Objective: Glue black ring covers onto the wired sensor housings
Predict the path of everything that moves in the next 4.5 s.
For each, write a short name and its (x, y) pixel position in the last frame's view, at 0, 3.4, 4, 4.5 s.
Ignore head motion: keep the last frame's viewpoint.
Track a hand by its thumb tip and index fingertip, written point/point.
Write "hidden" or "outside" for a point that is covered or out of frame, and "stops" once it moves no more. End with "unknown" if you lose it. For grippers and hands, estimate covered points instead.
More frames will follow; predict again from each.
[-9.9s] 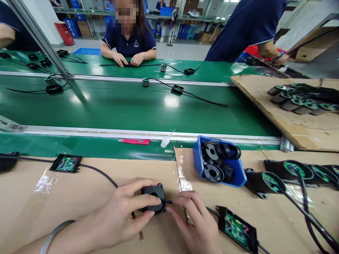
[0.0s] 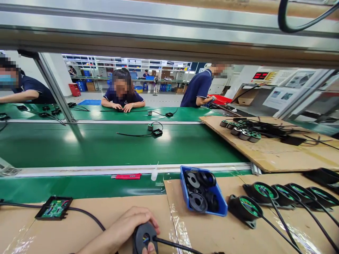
black wired sensor housing with circuit box: (145, 241) outside stops
black wired sensor housing with circuit box: (245, 210) hidden (158, 226) (142, 222)
black ring cover: (145, 238) outside outside hidden

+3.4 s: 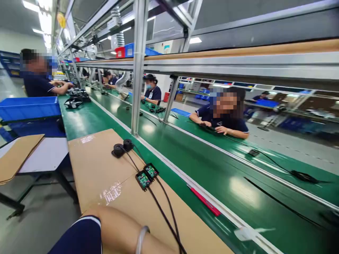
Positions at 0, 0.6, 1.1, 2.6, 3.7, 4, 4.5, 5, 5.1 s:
black wired sensor housing with circuit box: hidden outside (213, 252) outside outside outside outside stops
small white glue bottle: (247, 233) (247, 233) (247, 233) outside outside outside outside outside outside

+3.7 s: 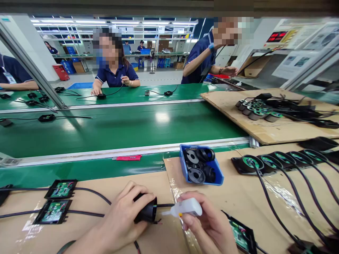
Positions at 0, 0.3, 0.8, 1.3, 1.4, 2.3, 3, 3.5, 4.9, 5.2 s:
small white glue bottle: (186, 208) (185, 211) (184, 212) (181, 214) (181, 214) (192, 208) (185, 213) (185, 216) (195, 203) (184, 208)
right hand: (184, 210)/(182, 199) (181, 214)/(180, 203) (179, 216)/(178, 206) (176, 218)/(175, 210) (176, 217)/(175, 210) (185, 207)/(185, 200) (179, 216)/(178, 207) (178, 217)/(176, 209) (187, 203)/(187, 193) (177, 210)/(177, 201)

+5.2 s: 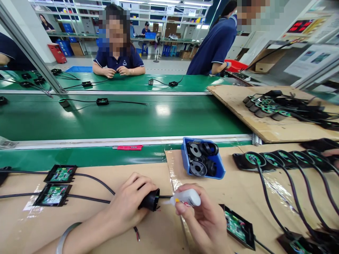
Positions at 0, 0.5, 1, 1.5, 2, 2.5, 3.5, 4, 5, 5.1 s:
black wired sensor housing with circuit box: (150, 199) (150, 199) (150, 199) (150, 197) (160, 203) (161, 206) (161, 205) (160, 203) (146, 186) (146, 187)
small white glue bottle: (185, 198) (181, 199) (180, 206) (190, 205) (203, 221) (194, 219) (192, 231) (172, 182) (157, 142) (156, 144)
left hand: (140, 202)/(158, 192) (142, 201)/(158, 192) (141, 201)/(158, 191) (144, 201)/(158, 186) (174, 232)/(164, 195) (174, 235)/(166, 198) (175, 236)/(166, 198) (172, 232)/(164, 195) (150, 197)/(151, 180) (149, 197)/(151, 179)
right hand: (179, 200)/(179, 192) (175, 199)/(175, 194) (174, 207)/(173, 200) (183, 207)/(183, 198) (191, 220)/(196, 209) (182, 218)/(184, 206) (183, 232)/(181, 215) unknown

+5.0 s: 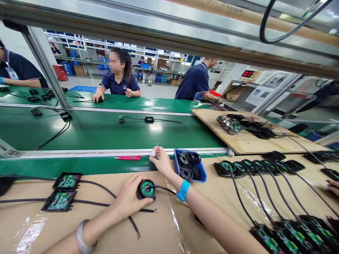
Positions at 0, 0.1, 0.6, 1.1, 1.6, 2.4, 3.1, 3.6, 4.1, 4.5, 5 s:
black ring cover: (184, 158) (184, 158) (184, 156) (165, 165) (141, 175) (150, 180) (151, 181) (151, 181) (151, 184) stops
left hand: (150, 200)/(150, 184) (149, 199)/(150, 183) (145, 193)/(150, 174) (148, 186)/(155, 180) (146, 180)/(145, 169) (153, 192)/(153, 178) (156, 191)/(153, 184) (153, 187)/(155, 186) (156, 190)/(156, 189) (148, 199)/(155, 189) (154, 183)/(158, 189)
right hand: (149, 152)/(151, 149) (154, 154)/(155, 148) (181, 160)/(179, 152) (150, 199)/(151, 182) (163, 187)/(161, 190) (164, 189)/(160, 188) (165, 190)/(162, 192) (165, 191)/(162, 193) (166, 189)/(161, 189) (158, 202)/(152, 200) (156, 193)/(150, 193)

